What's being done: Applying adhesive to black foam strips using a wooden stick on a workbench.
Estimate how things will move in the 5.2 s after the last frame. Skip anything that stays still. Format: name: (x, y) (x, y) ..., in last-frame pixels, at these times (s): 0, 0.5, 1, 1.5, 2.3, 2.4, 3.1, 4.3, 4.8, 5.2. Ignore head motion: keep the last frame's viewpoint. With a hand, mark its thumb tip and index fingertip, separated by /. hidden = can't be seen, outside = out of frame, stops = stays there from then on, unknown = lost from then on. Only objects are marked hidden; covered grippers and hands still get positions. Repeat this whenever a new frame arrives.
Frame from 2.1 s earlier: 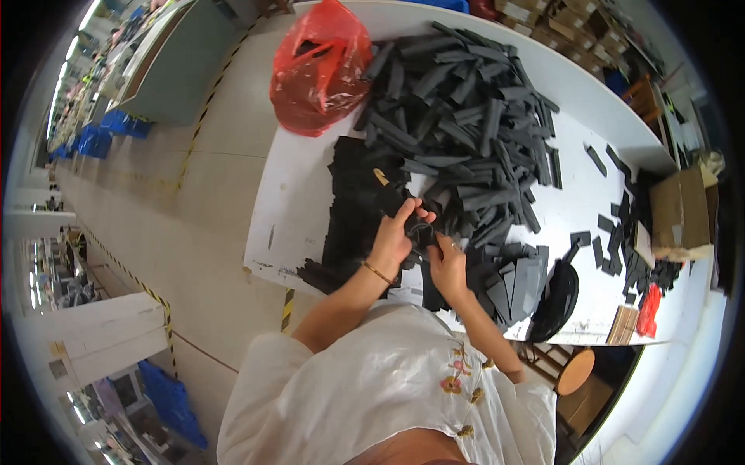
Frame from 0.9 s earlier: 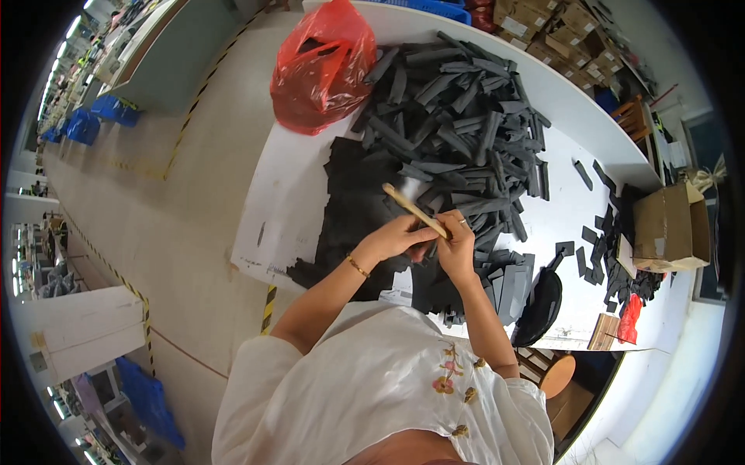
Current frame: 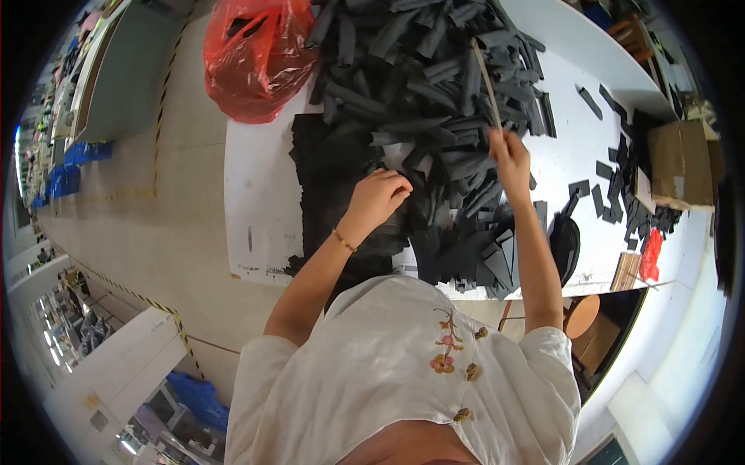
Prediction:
wooden stick: (489, 93) (481, 200) (474, 228) (436, 203) (411, 279) (438, 267) (448, 147) (483, 198) (476, 208) (414, 189)
black fabric strip: hidden (420, 208) (430, 198) (436, 211) (341, 216) (320, 190) (426, 219) hidden hidden hidden
black fabric strip: hidden hidden hidden hidden hidden hidden hidden (409, 171) (406, 177) (404, 194)
left hand: (407, 188)/(407, 184) (414, 216)/(418, 216) (431, 191)/(431, 190) (455, 228)/(453, 207) (304, 159)/(320, 171) (273, 146)/(292, 156) (429, 236)/(426, 253) (407, 176)/(403, 171) (403, 183)/(400, 176) (462, 239)/(478, 220)
right hand: (493, 135)/(491, 143) (492, 233)/(489, 233) (504, 257)/(505, 252) (464, 241)/(460, 226) (444, 301)/(447, 298) (452, 296)/(458, 292) (443, 193)/(450, 206) (527, 223)/(526, 215) (524, 232)/(522, 223) (458, 235)/(450, 216)

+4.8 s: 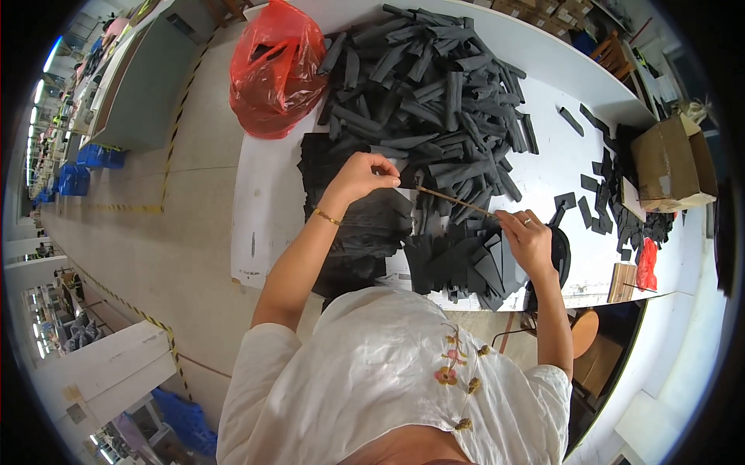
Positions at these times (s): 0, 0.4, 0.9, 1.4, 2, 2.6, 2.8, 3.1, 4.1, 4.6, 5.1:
wooden stick: (460, 202) (405, 188) (392, 235) (413, 206) (403, 116) (434, 25) (472, 116) (472, 199) (424, 205) (378, 185) (392, 235)
black fabric strip: (398, 179) (395, 186) (360, 208) (360, 199) (406, 194) (421, 72) hidden hidden hidden hidden hidden
black fabric strip: hidden hidden hidden hidden hidden hidden hidden (409, 194) (421, 199) (372, 184) (357, 193)
left hand: (395, 183)/(393, 178) (446, 221)/(456, 196) (342, 169)/(356, 183) (313, 160)/(329, 169) (401, 189)/(405, 198) (357, 196)/(360, 202) (382, 189)/(382, 184) (412, 209)/(414, 202) (435, 212)/(439, 192) (377, 185)/(387, 191) (352, 166)/(360, 182)
right hand: (506, 222)/(503, 213) (446, 230)/(437, 212) (404, 254)/(408, 257) (410, 245)/(422, 229) (409, 157)/(416, 166) (431, 47)/(428, 56) (481, 151)/(474, 156) (488, 232)/(484, 234) (439, 228)/(436, 222) (397, 228)/(399, 221) (413, 272)/(413, 272)

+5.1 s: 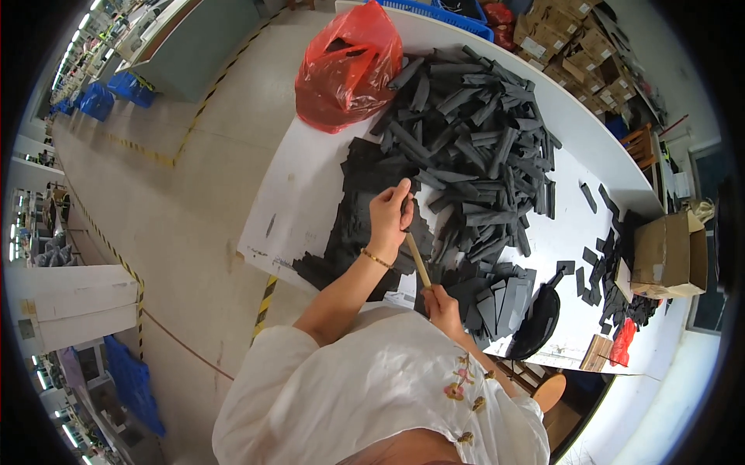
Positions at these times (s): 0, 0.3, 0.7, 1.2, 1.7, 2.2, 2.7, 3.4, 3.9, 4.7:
wooden stick: (416, 256) (446, 285) (435, 188) (422, 96) (479, 96) (454, 225) (408, 213) (410, 258) (396, 268) (502, 177)
black fabric strip: (404, 207) (365, 188) (419, 220) (411, 168) hidden hidden hidden hidden hidden hidden
black fabric strip: hidden hidden hidden hidden hidden (398, 194) (404, 202) (386, 217) (360, 206) (437, 223)
left hand: (408, 181)/(409, 198) (340, 145)/(350, 161) (411, 179)/(415, 183) (400, 188)/(403, 204) (392, 197)/(388, 193) (404, 195)/(404, 191) (409, 199)/(381, 172) (393, 189)/(399, 194) (347, 170)/(360, 178) (441, 226)/(439, 225)
right hand: (426, 294)/(425, 295) (450, 318)/(457, 310) (433, 230)/(439, 230) (428, 141)/(435, 150) (474, 129)/(472, 134) (482, 249)/(481, 244) (432, 241)/(428, 234) (425, 291)/(425, 296) (424, 306)/(423, 312) (447, 205)/(451, 214)

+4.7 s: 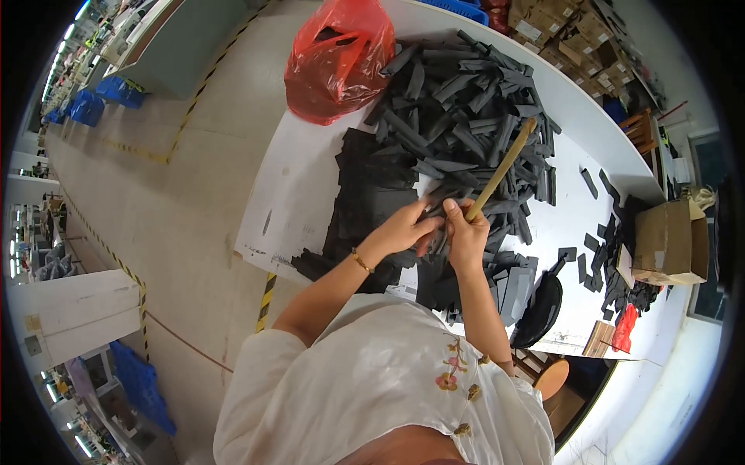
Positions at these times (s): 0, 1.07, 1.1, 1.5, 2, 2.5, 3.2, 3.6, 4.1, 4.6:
wooden stick: (503, 170) (478, 187) (472, 192) (444, 220) (380, 214) (410, 261) (413, 276) (411, 244) (423, 170) (568, 79)
black fabric strip: hidden hidden hidden (398, 195) (385, 218) (384, 218) (365, 207) (384, 168) (404, 200) (526, 113)
left hand: (441, 221)/(439, 219) (403, 196)/(401, 191) (401, 195)/(398, 191) (403, 193)/(403, 190) (387, 197)/(395, 193) (377, 182)/(391, 188) (329, 164)/(343, 173) (362, 147)/(410, 161) (387, 159)/(397, 170) (410, 200)/(407, 195)
right hand: (447, 200)/(452, 209) (474, 216)/(471, 219) (473, 225)/(471, 227) (479, 245)/(476, 236) (411, 248)/(405, 234) (428, 291)/(430, 296) (436, 305)/(443, 307) (422, 279)/(429, 284) (412, 220)/(418, 212) (543, 94)/(541, 90)

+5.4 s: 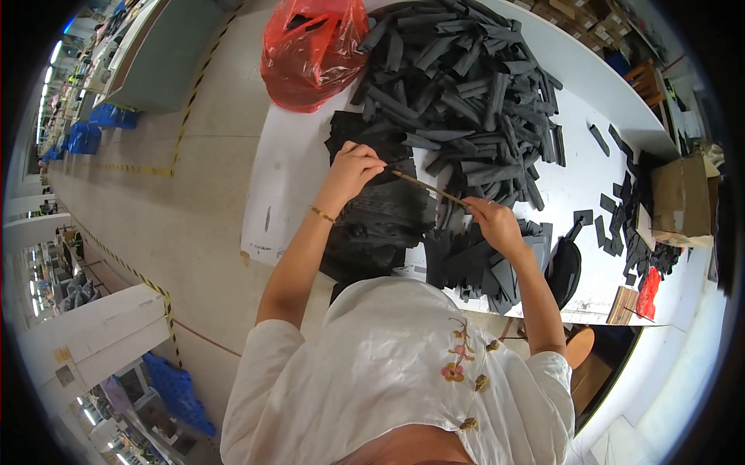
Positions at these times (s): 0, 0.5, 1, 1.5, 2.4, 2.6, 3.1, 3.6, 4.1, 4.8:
wooden stick: (432, 189) (430, 195) (366, 187) (404, 230) (438, 144) (438, 139) (571, 57) (458, 168) (405, 172) (391, 237)
black fabric strip: (376, 172) (376, 179) (364, 188) (370, 192) (391, 201) (417, 201) (491, 88) hidden hidden hidden
black fabric strip: hidden hidden hidden hidden hidden hidden hidden (387, 167) (394, 166) (341, 193)
left hand: (380, 171)/(381, 166) (380, 174)/(381, 169) (364, 180)/(377, 178) (348, 154)/(370, 153) (352, 164)/(368, 168) (419, 203)/(419, 185) (418, 218)/(417, 228) (388, 171)/(388, 167) (426, 197)/(429, 188) (329, 158)/(340, 167)
right hand: (474, 209)/(470, 200) (470, 211)/(465, 202) (399, 222)/(397, 216) (429, 262)/(427, 264) (409, 202)/(411, 199) (415, 195)/(418, 193) (524, 68)/(523, 69) (492, 194)/(490, 182) (442, 205)/(437, 192) (418, 273)/(420, 275)

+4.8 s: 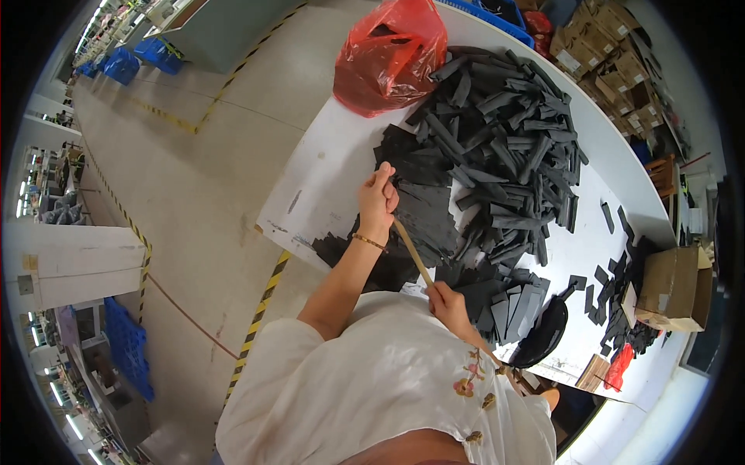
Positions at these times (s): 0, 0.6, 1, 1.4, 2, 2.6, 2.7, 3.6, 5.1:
wooden stick: (413, 252) (475, 178) (583, 188) (514, 183) (523, 173) (512, 168) (506, 173) (568, 172) (465, 245)
black fabric strip: (385, 198) (441, 222) (470, 236) (467, 222) (462, 212) (460, 215) (460, 215) (503, 194) hidden
left hand: (385, 162)/(391, 174) (438, 188)/(439, 199) (457, 260)/(448, 277) (461, 235)/(457, 250) (463, 203)/(461, 202) (458, 202)/(455, 205) (458, 204)/(457, 206) (451, 247)/(455, 255) (432, 208)/(434, 205)
right hand: (429, 292)/(430, 295) (458, 220)/(454, 220) (550, 194)/(538, 197) (476, 213)/(474, 215) (488, 206)/(489, 204) (481, 204)/(477, 208) (474, 209)/(473, 212) (533, 184)/(525, 188) (486, 265)/(486, 256)

